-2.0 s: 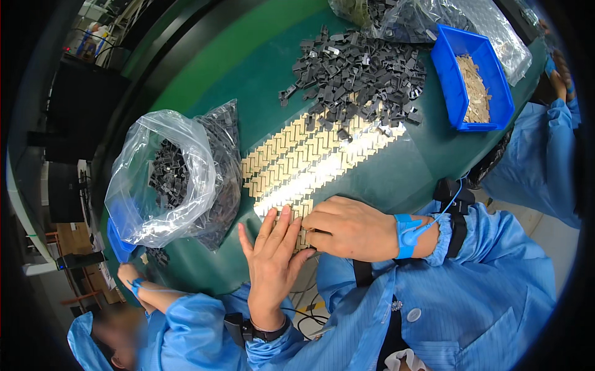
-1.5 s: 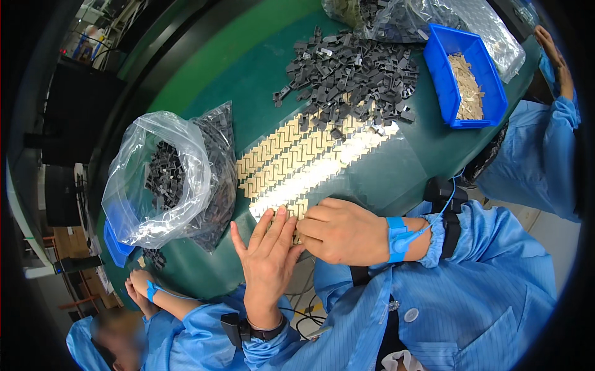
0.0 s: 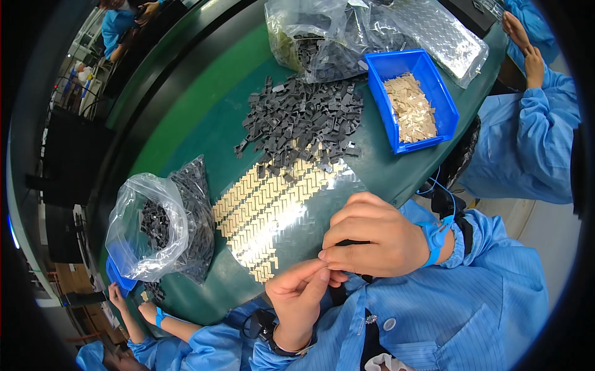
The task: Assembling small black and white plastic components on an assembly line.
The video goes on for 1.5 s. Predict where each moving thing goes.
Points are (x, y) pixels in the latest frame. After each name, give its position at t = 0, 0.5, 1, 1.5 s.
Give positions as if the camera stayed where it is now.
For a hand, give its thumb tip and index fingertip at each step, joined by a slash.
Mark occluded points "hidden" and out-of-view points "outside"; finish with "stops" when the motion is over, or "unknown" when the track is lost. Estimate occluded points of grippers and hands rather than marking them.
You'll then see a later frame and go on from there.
small black plastic component: hidden (336, 258) (319, 256) (314, 257)
small tan adhesive piece: hidden (331, 253) (315, 251) (313, 254)
left hand: (324, 270)/(331, 257) (323, 266)/(327, 254) (312, 262)/(320, 251) (310, 261)/(306, 250)

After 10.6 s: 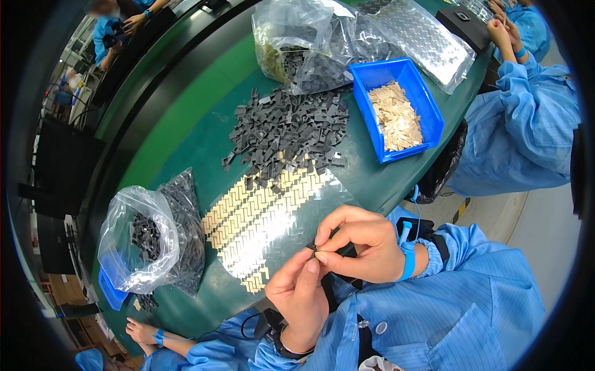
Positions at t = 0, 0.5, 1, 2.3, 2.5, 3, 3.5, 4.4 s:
small black plastic component: (312, 249) (310, 257) (319, 261) (303, 268) (153, 312) hidden hidden hidden
left hand: (308, 265)/(305, 249) (311, 266)/(290, 245) (321, 268)/(299, 235) (285, 277)/(290, 259) (152, 320)/(143, 309) (264, 289)/(246, 266) (269, 284)/(254, 261) (284, 294)/(269, 277)

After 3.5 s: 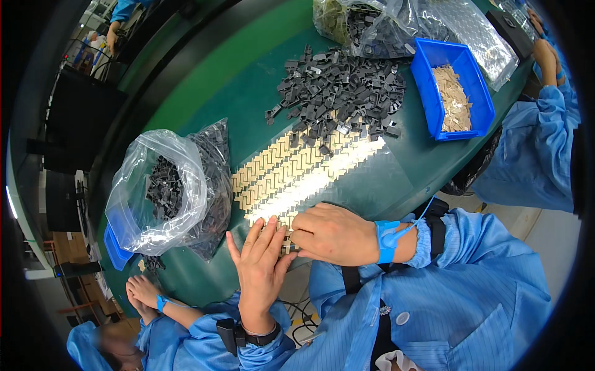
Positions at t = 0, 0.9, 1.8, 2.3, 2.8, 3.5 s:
small tan adhesive piece: hidden hidden (349, 245) (344, 241) (338, 237) (341, 243)
left hand: (295, 255)/(282, 228) (318, 268)/(303, 248) (351, 253)/(356, 245) (349, 251)/(349, 242) (337, 249)/(340, 239) (340, 250)/(337, 241)
right hand: (293, 253)/(292, 254) (316, 254)/(314, 253) (351, 249)/(344, 247) (356, 237)/(351, 235) (363, 240)/(356, 239) (357, 249)/(347, 246)

